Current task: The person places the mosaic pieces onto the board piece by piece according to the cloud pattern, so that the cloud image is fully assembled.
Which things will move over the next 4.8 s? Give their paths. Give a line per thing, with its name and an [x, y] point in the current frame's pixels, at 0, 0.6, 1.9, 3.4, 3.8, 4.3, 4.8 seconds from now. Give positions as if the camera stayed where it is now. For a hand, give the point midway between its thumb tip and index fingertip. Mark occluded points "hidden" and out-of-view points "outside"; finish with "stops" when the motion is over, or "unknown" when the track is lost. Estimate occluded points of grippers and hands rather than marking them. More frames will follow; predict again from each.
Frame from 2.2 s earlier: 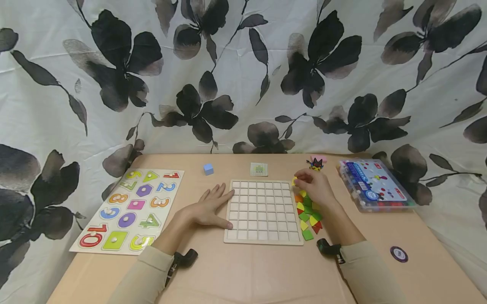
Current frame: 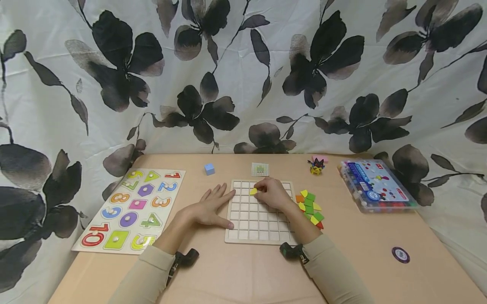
orange square mosaic piece: [300, 198] [300, 198] [300, 198] [279, 181] [266, 183] [261, 191] [262, 192]
right hand: [253, 192] [253, 189] [300, 185] [279, 177] [266, 183] [261, 192] [262, 193]

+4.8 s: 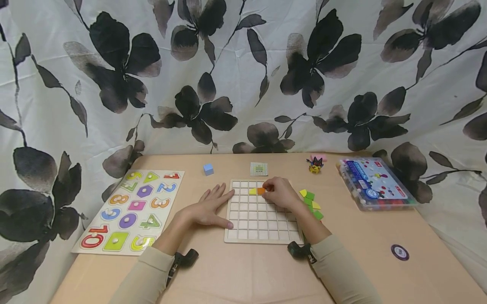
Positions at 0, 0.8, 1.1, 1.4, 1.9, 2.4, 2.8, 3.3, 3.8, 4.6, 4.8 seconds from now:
yellow mosaic piece: [303, 193] [303, 193] [303, 193] [303, 193] [302, 192] [295, 185] [277, 183] [269, 190] stops
right hand: [261, 192] [283, 174] [297, 181] [301, 192] [300, 193] [294, 184] [276, 182] [267, 188] [267, 191] [284, 184] [292, 187]

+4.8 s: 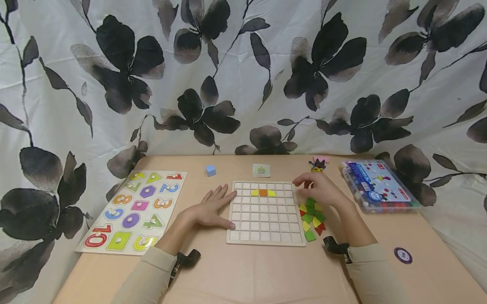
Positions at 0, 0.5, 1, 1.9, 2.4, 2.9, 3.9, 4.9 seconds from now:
yellow mosaic piece: [303, 208] [303, 208] [303, 205] [288, 196] [268, 193] [248, 197] stops
right hand: [295, 188] [302, 207] [301, 208] [286, 197] [268, 194] [247, 198] [249, 193] [296, 181]

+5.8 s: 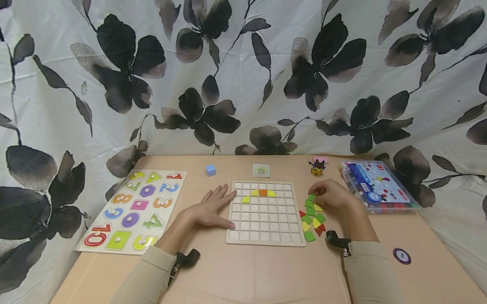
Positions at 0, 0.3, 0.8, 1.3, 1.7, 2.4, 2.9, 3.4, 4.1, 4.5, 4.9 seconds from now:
green square mosaic piece: [311, 198] [313, 195] [296, 184] [273, 188] [260, 196] [255, 200] stops
green square mosaic piece: [309, 203] [309, 203] [309, 203] [309, 203] [309, 203] [309, 203] [309, 203] [309, 203] [309, 203] [308, 203] [303, 194]
right hand: [310, 198] [314, 195] [297, 183] [273, 189] [259, 198] [254, 200] [269, 186] [293, 188] [307, 203] [307, 204] [304, 191]

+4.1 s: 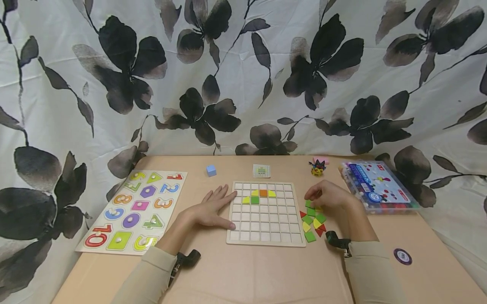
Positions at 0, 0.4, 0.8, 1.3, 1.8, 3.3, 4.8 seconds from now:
green square mosaic piece: [309, 203] [308, 203] [303, 194] [282, 189] [268, 195] [264, 200] [264, 200]
right hand: [307, 204] [307, 204] [304, 191] [283, 190] [269, 197] [285, 191] [307, 212]

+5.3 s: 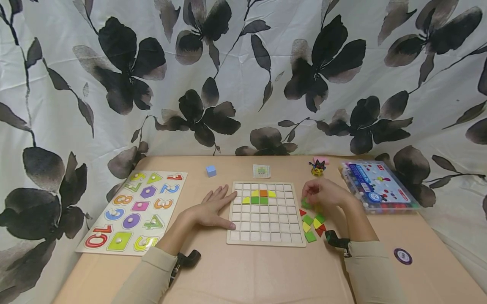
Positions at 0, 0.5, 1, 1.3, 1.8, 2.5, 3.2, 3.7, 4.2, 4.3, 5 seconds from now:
green square mosaic piece: [306, 203] [287, 193] [274, 197] stops
yellow mosaic piece: [318, 209] [318, 209] [318, 209] [318, 209] [318, 209] [318, 209] [318, 209] [317, 208] [317, 207] [316, 207] [298, 197]
right hand: [305, 201] [287, 192] [274, 196] [272, 200] [272, 202] [282, 187] [309, 188] [315, 203] [316, 209] [315, 208] [297, 195]

